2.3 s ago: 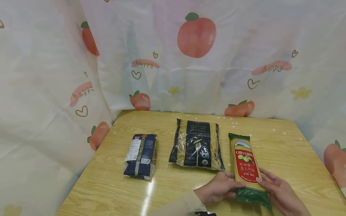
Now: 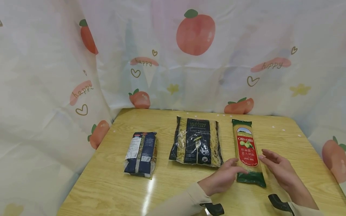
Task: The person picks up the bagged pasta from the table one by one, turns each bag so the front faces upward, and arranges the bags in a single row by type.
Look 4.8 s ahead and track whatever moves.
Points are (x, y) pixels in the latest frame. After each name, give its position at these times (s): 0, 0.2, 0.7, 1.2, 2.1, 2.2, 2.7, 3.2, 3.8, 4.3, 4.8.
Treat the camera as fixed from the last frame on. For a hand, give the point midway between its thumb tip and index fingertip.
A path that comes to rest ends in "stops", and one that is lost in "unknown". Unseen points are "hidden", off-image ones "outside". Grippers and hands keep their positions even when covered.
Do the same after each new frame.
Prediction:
small navy Agnesi fusilli bag: (141, 154) (141, 154) (141, 154) (141, 154) (141, 154) (141, 154) (141, 154) (141, 154) (142, 155) (142, 158) (143, 160)
left hand: (249, 165) (244, 164) (220, 154) (193, 146) (144, 143) (140, 143) (132, 149) (135, 153) (135, 156) (135, 159) (135, 160)
right hand: (266, 151) (264, 148) (245, 140) (216, 138) (177, 143) (174, 145) (165, 152) (160, 156) (162, 157) stops

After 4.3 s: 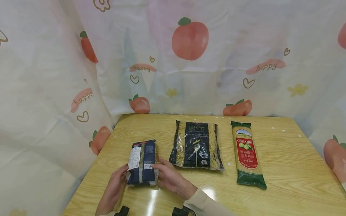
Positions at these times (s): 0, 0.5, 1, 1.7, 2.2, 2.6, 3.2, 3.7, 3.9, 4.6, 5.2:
small navy Agnesi fusilli bag: (142, 162) (142, 164) (142, 166) (143, 168) (144, 168) (145, 169) (147, 169) (150, 167) (150, 166) (149, 164) (144, 164)
left hand: (135, 164) (135, 164) (134, 167) (136, 170) (132, 169) (133, 169) (138, 170) (142, 170) (143, 171) stops
right hand: (162, 162) (161, 163) (163, 164) (164, 164) (164, 164) (165, 165) (167, 163) (168, 161) (168, 161) (162, 159) (153, 162)

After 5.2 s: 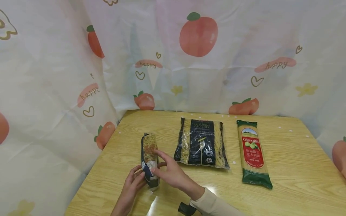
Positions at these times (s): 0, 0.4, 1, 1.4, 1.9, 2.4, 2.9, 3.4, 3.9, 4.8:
small navy Agnesi fusilli bag: (150, 160) (147, 160) (142, 161) (140, 161) (139, 163) (139, 164) (139, 166) (138, 167) (140, 168) (143, 162)
left hand: (150, 168) (148, 168) (143, 166) (143, 166) (141, 167) (142, 169) (142, 170) (143, 172) (147, 176) (144, 171)
right hand: (158, 158) (154, 161) (150, 168) (148, 175) (153, 172) (159, 168) (164, 164) (164, 161) (160, 163) (163, 160)

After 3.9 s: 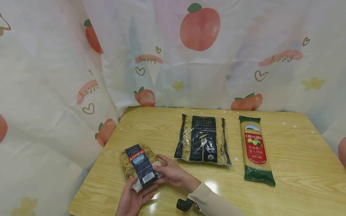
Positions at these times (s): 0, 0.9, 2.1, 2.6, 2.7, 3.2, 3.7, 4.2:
small navy Agnesi fusilli bag: (141, 166) (144, 160) (150, 145) (151, 140) (151, 139) (153, 134) (154, 131) hidden
left hand: (148, 173) (145, 168) (150, 152) (151, 146) (151, 144) (151, 138) (151, 136) unknown
right hand: (161, 160) (164, 158) (168, 146) (168, 143) (168, 142) (169, 139) (170, 138) unknown

